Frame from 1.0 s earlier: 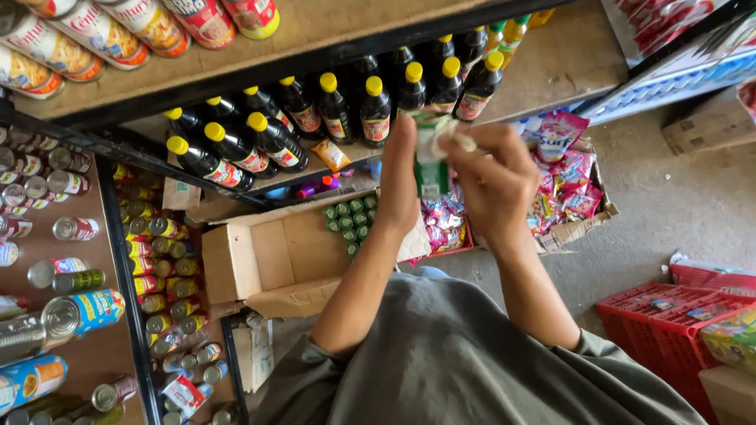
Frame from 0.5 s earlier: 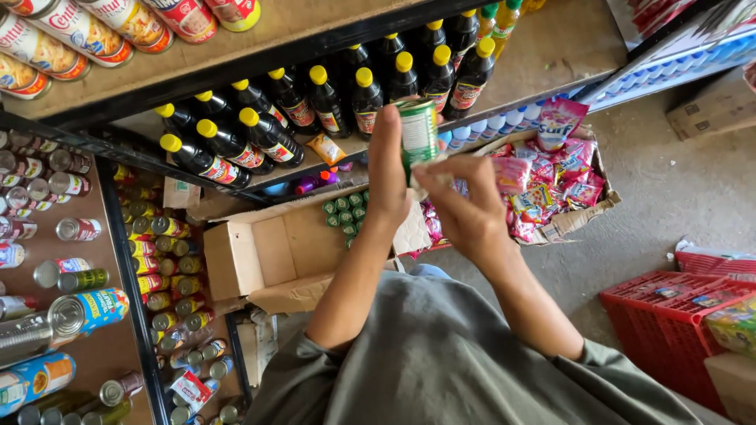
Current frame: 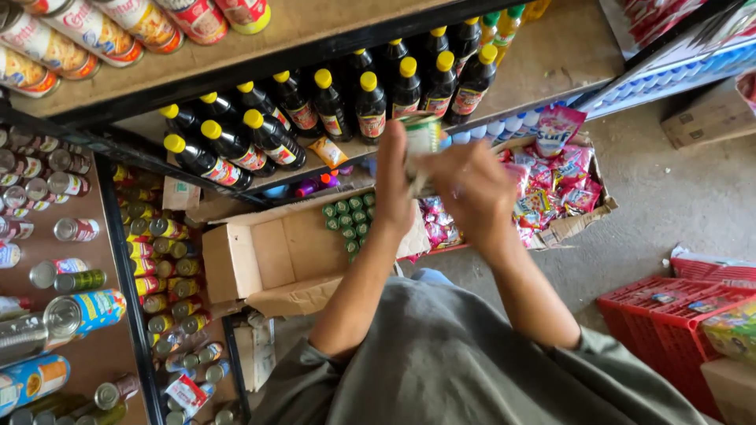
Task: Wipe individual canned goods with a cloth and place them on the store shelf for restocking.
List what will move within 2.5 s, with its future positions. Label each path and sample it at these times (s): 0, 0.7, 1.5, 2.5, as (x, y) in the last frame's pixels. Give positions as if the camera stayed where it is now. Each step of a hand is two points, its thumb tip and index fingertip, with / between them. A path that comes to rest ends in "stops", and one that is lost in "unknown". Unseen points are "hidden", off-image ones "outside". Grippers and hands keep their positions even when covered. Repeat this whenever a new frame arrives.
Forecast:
small green can: (421, 146) (378, 159) (382, 184) (414, 162)
small off-white cloth: (422, 179) (374, 194) (400, 226) (410, 128)
left hand: (401, 134)/(417, 115) (353, 149)/(383, 134) (358, 172)/(364, 150) (387, 124)/(411, 106)
right hand: (432, 165)/(422, 170) (386, 197)/(380, 196) (406, 224)/(402, 217) (434, 128)/(420, 122)

